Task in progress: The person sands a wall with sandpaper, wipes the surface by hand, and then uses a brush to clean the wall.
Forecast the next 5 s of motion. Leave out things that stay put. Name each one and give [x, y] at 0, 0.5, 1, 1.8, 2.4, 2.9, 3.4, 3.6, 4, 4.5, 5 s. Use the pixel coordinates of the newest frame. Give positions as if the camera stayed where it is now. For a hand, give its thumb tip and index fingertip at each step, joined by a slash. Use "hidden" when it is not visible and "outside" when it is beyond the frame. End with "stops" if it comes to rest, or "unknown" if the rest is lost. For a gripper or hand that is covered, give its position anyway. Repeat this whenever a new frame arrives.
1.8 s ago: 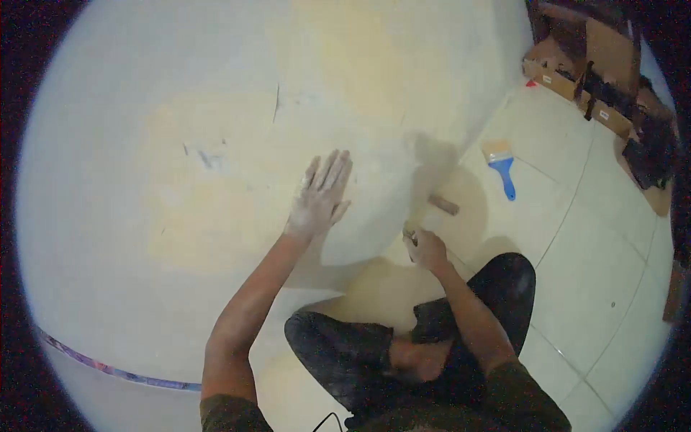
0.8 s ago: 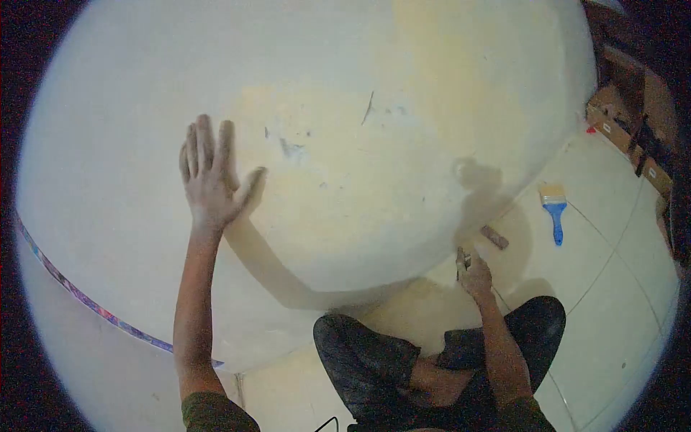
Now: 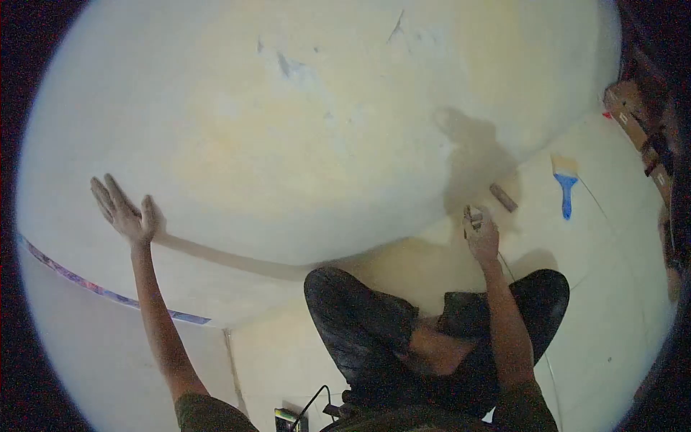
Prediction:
reddish-brown sandpaper sheet: [473, 218] [410, 146] [371, 148] [343, 181] [341, 147] [356, 187] [378, 152] [374, 172] [377, 151] [373, 154] [379, 170]
left hand: [148, 194]/[106, 174] [191, 215]/[152, 209] [249, 232]/[205, 224] [285, 237]/[219, 228] [297, 246]/[233, 225] [314, 251]/[266, 225] stops
right hand: [466, 215]/[473, 214] [406, 155]/[412, 135] [374, 157]/[370, 142] [353, 186]/[342, 177] [345, 159]/[337, 144] [358, 192]/[351, 185] [376, 162]/[376, 149] [370, 176]/[371, 165] [375, 159]/[378, 148] [376, 158]/[376, 150] [377, 171]/[381, 167]

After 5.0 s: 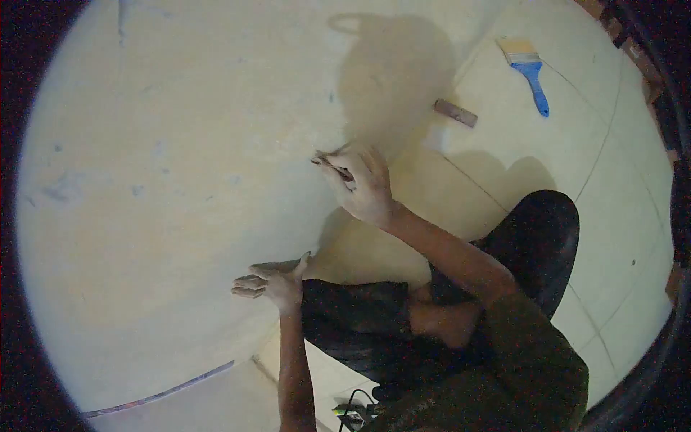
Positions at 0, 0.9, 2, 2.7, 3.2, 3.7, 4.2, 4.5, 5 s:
reddish-brown sandpaper sheet: [333, 164] [322, 162] [316, 149] [317, 179] [326, 170] [333, 140] [312, 151] [299, 148] [312, 136]
left hand: [308, 259]/[246, 270] [310, 258]/[247, 269] [305, 259]/[245, 271] [306, 254]/[241, 267] [305, 259]/[242, 270] [308, 255]/[245, 266] [301, 256]/[238, 270] [297, 255]/[231, 264] [293, 245]/[224, 254]
right hand: [330, 165]/[333, 161] [316, 156]/[325, 162] [312, 142]/[323, 146] [310, 178]/[325, 185] [317, 166]/[329, 172] [333, 150]/[341, 153] [316, 164]/[316, 156] [302, 156]/[311, 152] [305, 139]/[315, 132]

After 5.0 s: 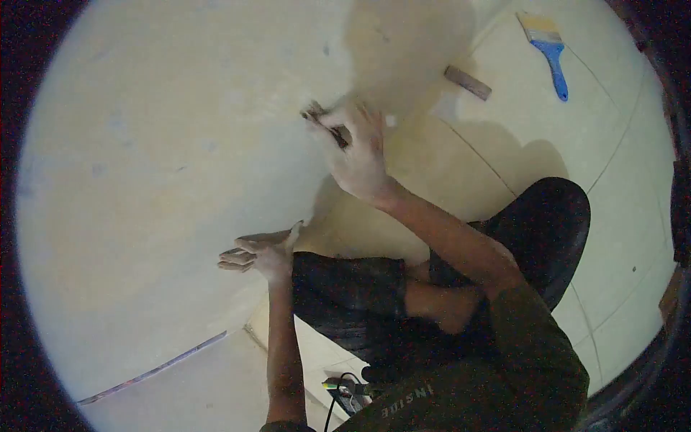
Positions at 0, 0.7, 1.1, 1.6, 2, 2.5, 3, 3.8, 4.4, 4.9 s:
reddish-brown sandpaper sheet: [324, 121] [309, 98] [328, 99] [404, 56] [378, 78] [376, 74] [374, 98] [405, 65] [558, 72] [552, 55]
blue-handled paintbrush: [548, 52] [548, 52] [548, 52] [548, 52] [548, 52] [548, 52] [548, 52] [548, 52] [536, 33] [530, 33]
left hand: [300, 226]/[231, 244] [290, 216]/[224, 228] [300, 220]/[235, 235] [302, 217]/[239, 233] [304, 220]/[241, 238] [304, 222]/[240, 240] [302, 219]/[238, 239] [301, 218]/[238, 235] [300, 217]/[236, 232] [290, 211]/[242, 217]
right hand: [316, 123]/[328, 118] [302, 101]/[312, 99] [321, 105]/[331, 103] [394, 54]/[404, 57] [369, 78]/[383, 82] [357, 77]/[372, 79] [371, 81]/[387, 72] [388, 41]/[418, 19] [569, 63]/[573, 68] [551, 55]/[559, 57]

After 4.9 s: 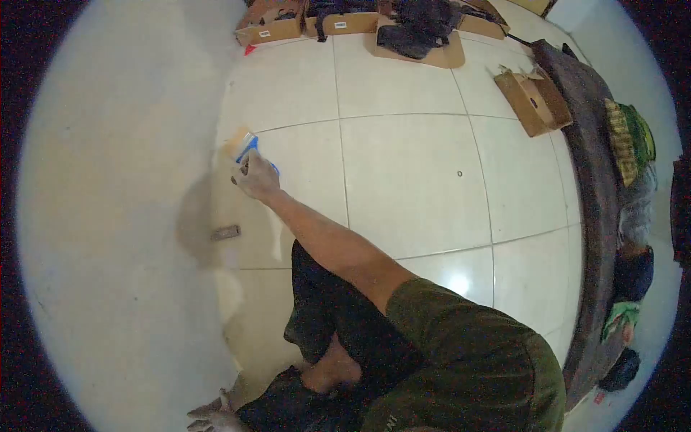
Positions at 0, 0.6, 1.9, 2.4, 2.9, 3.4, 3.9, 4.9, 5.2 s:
reddish-brown sandpaper sheet: [241, 171] [244, 184] [255, 248] [283, 366] [252, 387] [237, 423] [224, 409] [246, 402] [254, 399]
blue-handled paintbrush: [248, 151] [249, 153] [240, 217] [258, 318] [255, 343] [264, 388] [263, 382] [273, 381] [272, 387]
left hand: [215, 390]/[191, 409] [218, 381]/[192, 392] [220, 356]/[203, 344] [275, 353]/[249, 336] [241, 371]/[232, 364] [238, 428]/[237, 410] [234, 414]/[239, 405] [248, 404]/[240, 395] [242, 408]/[238, 402]
right hand: [239, 172]/[247, 164] [246, 181]/[248, 168] [241, 251]/[243, 235] [253, 353]/[263, 347] [241, 386]/[245, 388] [221, 422]/[203, 405] [229, 416]/[219, 412] [245, 404]/[238, 396] [250, 401]/[247, 394]

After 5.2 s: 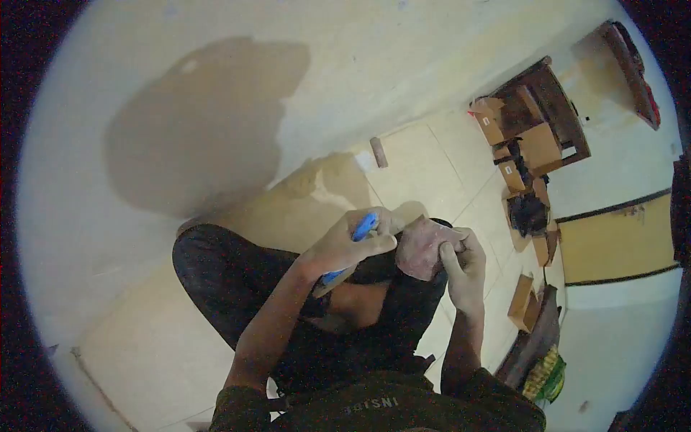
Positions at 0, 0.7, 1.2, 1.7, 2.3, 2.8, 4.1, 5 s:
reddish-brown sandpaper sheet: [425, 247] [395, 220] [379, 211] [362, 197] [369, 204] [363, 207] [365, 214] [374, 210]
blue-handled paintbrush: [344, 257] [359, 242] [362, 264] [362, 243] [377, 265] [380, 272] [378, 285] [378, 279]
left hand: [390, 241]/[395, 233] [351, 184]/[363, 190] [359, 193]/[380, 189] [360, 192]/[368, 185] [366, 194]/[364, 184] [368, 199]/[374, 200] [361, 215]/[357, 190] [377, 211]/[366, 186]
right hand: [442, 245]/[442, 238] [421, 213]/[417, 201] [386, 200]/[393, 193] [366, 222]/[380, 194] [375, 231]/[380, 200] [366, 246]/[373, 214] [374, 246]/[365, 229] [405, 278]/[376, 243]

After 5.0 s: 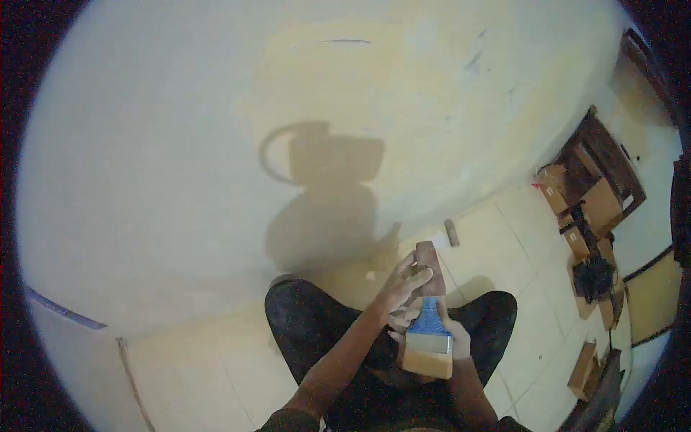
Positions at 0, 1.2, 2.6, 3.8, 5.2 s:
reddish-brown sandpaper sheet: [430, 269] [444, 279] [441, 289] [450, 211] [455, 194]
blue-handled paintbrush: [429, 322] [441, 329] [426, 335] [439, 237] [454, 223]
left hand: [431, 270]/[427, 253] [450, 285]/[447, 270] [415, 274]/[410, 262] [423, 327]/[419, 296] [423, 327]/[414, 296]
right hand: [447, 319]/[430, 295] [448, 303]/[445, 295] [438, 307]/[440, 297] [442, 222]/[448, 217] [450, 217]/[461, 207]

